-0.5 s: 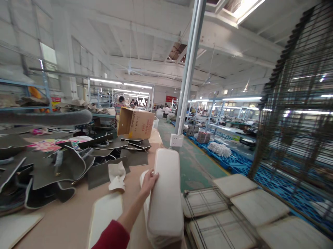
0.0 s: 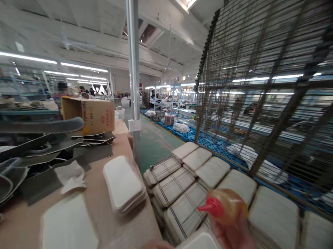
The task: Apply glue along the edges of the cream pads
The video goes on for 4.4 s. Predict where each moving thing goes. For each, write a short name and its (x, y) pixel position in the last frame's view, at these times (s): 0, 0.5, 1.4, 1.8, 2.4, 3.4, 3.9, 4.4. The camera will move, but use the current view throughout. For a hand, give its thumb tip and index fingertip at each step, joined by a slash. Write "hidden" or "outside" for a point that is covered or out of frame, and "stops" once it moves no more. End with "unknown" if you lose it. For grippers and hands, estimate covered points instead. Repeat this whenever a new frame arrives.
amber glue bottle with red nozzle: (227, 206) (287, 241) (271, 223) (272, 236) (276, 248) (280, 243) (274, 241) (269, 238)
cream rounded rectangular pad: (155, 204) outside outside outside outside outside outside outside
right hand: (241, 207)/(229, 197) outside/(282, 230) (300, 233)/(251, 187) outside/(249, 188) outside/(246, 196) outside/(268, 220) unknown

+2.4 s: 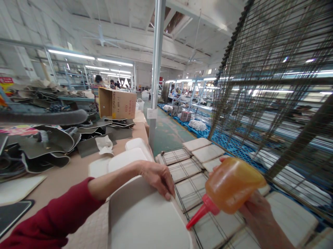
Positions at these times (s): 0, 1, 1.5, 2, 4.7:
amber glue bottle with red nozzle: (232, 185) (242, 193) (239, 192) stops
cream rounded rectangular pad: (147, 220) (145, 208) (146, 204) (142, 205) (145, 194)
left hand: (172, 207)/(174, 207) (165, 183)/(161, 187) (164, 177)/(157, 179) (163, 175)/(157, 179) (155, 165)/(152, 169)
right hand: (246, 186)/(226, 162) (249, 199)/(241, 183) unknown

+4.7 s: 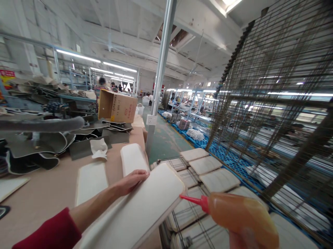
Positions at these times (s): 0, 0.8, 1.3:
amber glue bottle with red nozzle: (239, 215) (228, 207) (220, 207)
right hand: (230, 219)/(244, 219) (224, 212)/(233, 206) (221, 212)/(227, 201)

